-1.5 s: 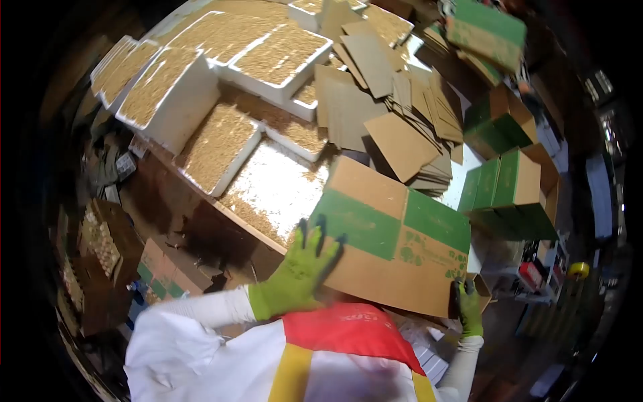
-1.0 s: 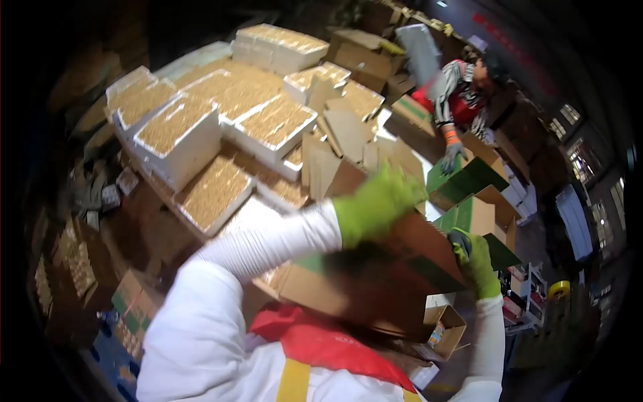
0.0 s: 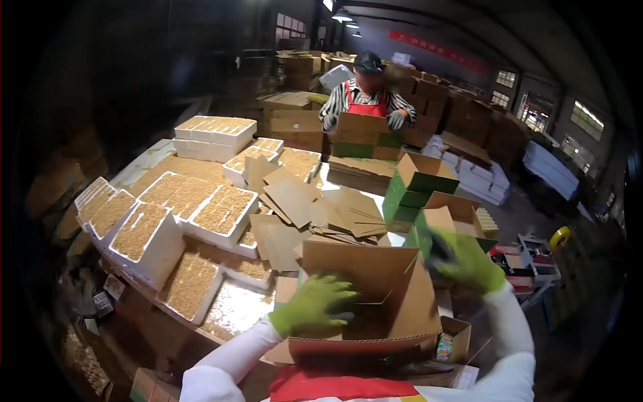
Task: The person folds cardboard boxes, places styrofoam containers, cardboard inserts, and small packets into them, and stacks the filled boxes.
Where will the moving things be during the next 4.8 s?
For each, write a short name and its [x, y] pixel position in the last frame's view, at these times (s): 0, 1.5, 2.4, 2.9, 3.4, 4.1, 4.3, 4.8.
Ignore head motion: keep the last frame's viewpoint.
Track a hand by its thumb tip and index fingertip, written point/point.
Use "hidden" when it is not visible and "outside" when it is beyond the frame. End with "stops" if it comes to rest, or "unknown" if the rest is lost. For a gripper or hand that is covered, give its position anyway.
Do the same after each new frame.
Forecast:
green and brown cardboard box: [367, 301] [367, 306] [333, 301] [347, 308] [348, 309] [334, 302] [324, 321] [352, 312]
white styrofoam container with husks: [223, 211] hidden [222, 213] [231, 229] [223, 228] [382, 286] [377, 305] [350, 323]
left hand: [348, 323]/[358, 297] [332, 298]/[316, 267] [298, 309]/[280, 280] [304, 303]/[295, 280] [305, 296]/[299, 280] [305, 300]/[297, 274] [303, 298]/[300, 275] [304, 257]/[301, 247]
right hand: [413, 269]/[414, 240] [435, 282]/[419, 315] [246, 198]/[250, 189] [246, 209]/[251, 213] [236, 209]/[234, 209] [430, 293]/[423, 285] [417, 311]/[419, 306] [377, 325]/[394, 325]

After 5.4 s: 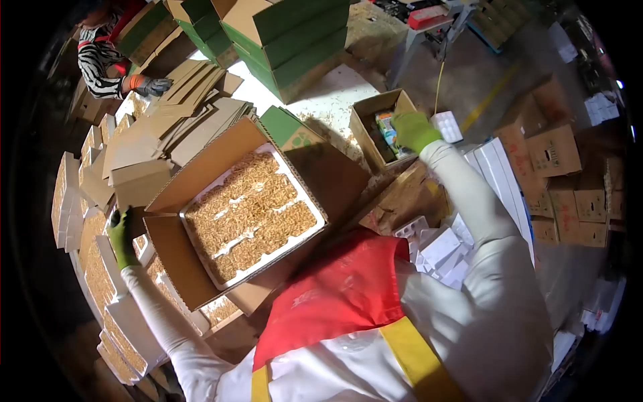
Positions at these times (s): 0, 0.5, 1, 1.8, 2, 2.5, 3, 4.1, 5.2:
green and brown cardboard box: [241, 211] [241, 211] [233, 217] [159, 88] outside outside outside outside outside
green and brown cardboard box: [316, 166] [316, 166] [316, 166] [316, 166] [316, 166] [316, 166] [316, 166] [316, 166] [216, 245]
flat cardboard insert: [143, 186] [107, 210] [228, 236] [131, 112] outside outside outside hidden hidden
small colorful packet: [388, 129] [352, 113] hidden hidden hidden hidden hidden hidden hidden
left hand: [126, 207]/[128, 203] [115, 269]/[103, 252] [212, 301]/[211, 281] [129, 164]/[153, 139] [168, 43]/[186, 28] [214, 6]/[230, 5] [211, 9]/[224, 26] [144, 309]/[136, 297] [204, 316]/[173, 308]
right hand: [397, 133]/[398, 125] [359, 127]/[352, 109] [310, 145]/[303, 122] [238, 10]/outside outside [357, 5]/outside [351, 5]/outside unknown

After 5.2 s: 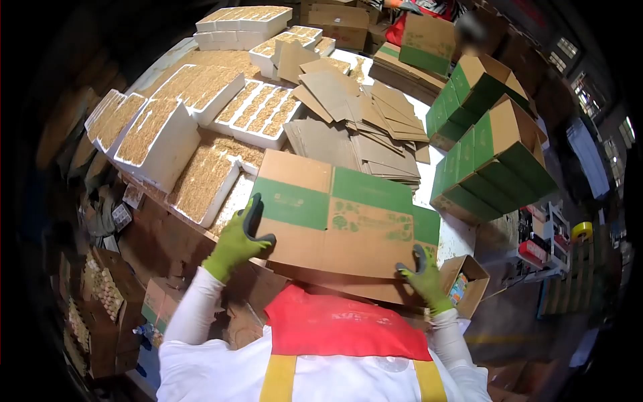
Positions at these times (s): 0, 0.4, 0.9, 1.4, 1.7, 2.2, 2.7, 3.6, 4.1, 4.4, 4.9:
green and brown cardboard box: [334, 219] [358, 248] [359, 245] [402, 222] [397, 219] [396, 230] [419, 195] [375, 235] [387, 241] [397, 237] [382, 235]
white styrofoam container with husks: [268, 113] [268, 113] [268, 113] [268, 113] [268, 113] [268, 113] [268, 113] [264, 112] [247, 127] stops
left hand: [270, 236]/[254, 197] [255, 190]/[272, 188] [376, 271]/[380, 251] [361, 263]/[376, 238] [368, 226]/[380, 211] [373, 215]/[361, 168] [373, 266]/[354, 192] [347, 220]/[333, 204] [354, 224]/[343, 205] [357, 220]/[342, 201] [346, 216]/[334, 194]
right hand: [404, 268]/[422, 247] [445, 245]/[437, 221] [420, 202]/[411, 179] [393, 132]/[391, 118] [428, 317]/[418, 274] [438, 195]/[441, 172] [484, 240]/[450, 238] [264, 144]/[267, 136] [249, 161]/[249, 153] [282, 168]/[276, 162] [291, 130]/[295, 123]

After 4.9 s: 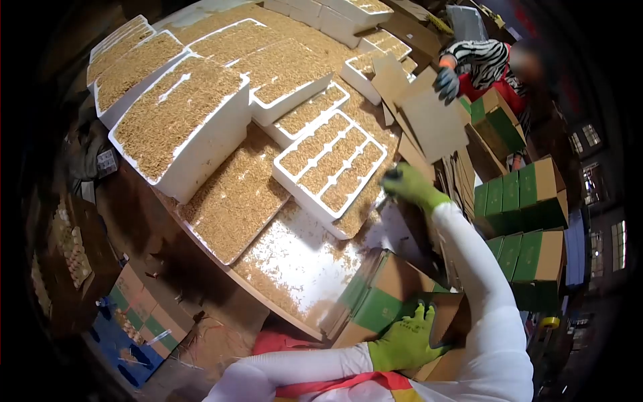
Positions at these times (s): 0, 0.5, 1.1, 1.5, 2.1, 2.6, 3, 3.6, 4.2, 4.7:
green and brown cardboard box: [442, 337] [445, 329] [452, 335] [431, 340] [435, 349] [440, 337] stops
white styrofoam container with husks: [332, 163] [331, 188] [364, 183] [491, 331] [450, 353] [424, 334] stops
flat cardboard insert: hidden hidden hidden hidden hidden [482, 262] [465, 256] [469, 252] [472, 272] [455, 282]
left hand: [447, 341]/[430, 305] [445, 337]/[424, 302] [451, 342]/[436, 302] [436, 345]/[442, 310] [443, 335]/[442, 305] [458, 296]/[450, 275] [454, 260]/[474, 253] [471, 235]/[471, 226] [476, 288]/[462, 239] [464, 297]/[446, 241]
right hand: [386, 190]/[388, 178] [374, 205]/[376, 205] [415, 193]/[404, 183] [517, 364]/[510, 347] [470, 378]/[475, 369] [444, 365]/[455, 358] [484, 382]/[485, 378] [447, 354]/[454, 351] [452, 355]/[457, 349] [458, 356]/[457, 353]

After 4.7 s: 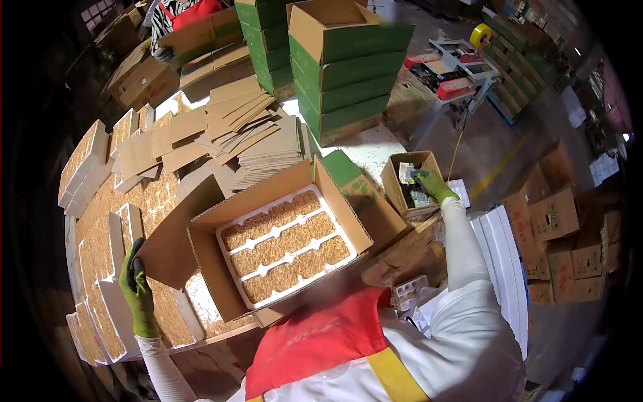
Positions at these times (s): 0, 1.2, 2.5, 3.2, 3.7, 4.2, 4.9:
green and brown cardboard box: [279, 239] [262, 247] [219, 18] [347, 11] [335, 4] stops
green and brown cardboard box: [364, 201] [364, 201] [364, 201] [364, 201] [364, 201] [296, 241] [275, 273]
flat cardboard insert: [179, 233] [259, 266] [190, 23] [360, 1] hidden hidden hidden
left hand: [138, 268]/[137, 242] [213, 282]/[198, 257] [193, 65]/[211, 61] [317, 5]/[318, 33] [186, 244]/[192, 240] [243, 299]/[244, 290] [197, 311]/[193, 286]
right hand: [415, 176]/[413, 174] [321, 269]/[285, 232] [421, 10]/outside [398, 61]/[398, 52] [395, 139]/[385, 131] [347, 196]/[343, 200] [322, 244]/[296, 203]

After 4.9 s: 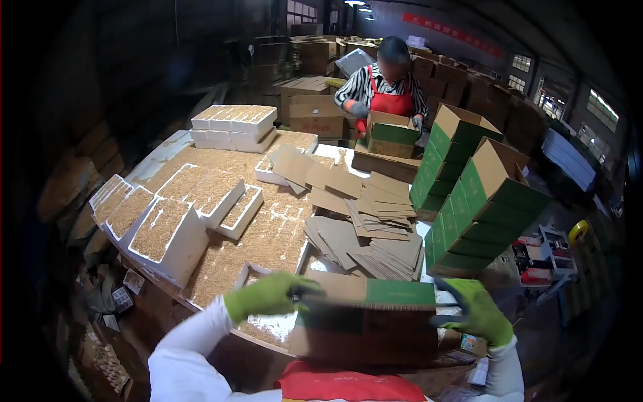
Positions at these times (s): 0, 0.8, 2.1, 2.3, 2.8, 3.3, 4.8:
green and brown cardboard box: [367, 327] [370, 315] [378, 291] [379, 289] [383, 304] [391, 298] [392, 304]
white styrofoam container with husks: [276, 239] [276, 239] [276, 239] [276, 239] [276, 239] [276, 239] [264, 241]
left hand: [308, 309]/[321, 292] [392, 312]/[405, 290] [367, 291]/[373, 274] [374, 297]/[378, 277] [361, 287]/[340, 278] [353, 324]/[333, 300] [238, 259]/[247, 254]
right hand: [433, 321]/[438, 291] [415, 254]/[413, 251] [409, 314]/[399, 294] [414, 245]/[409, 231] [438, 274]/[438, 270] [444, 329]/[450, 314] [423, 282]/[434, 260]

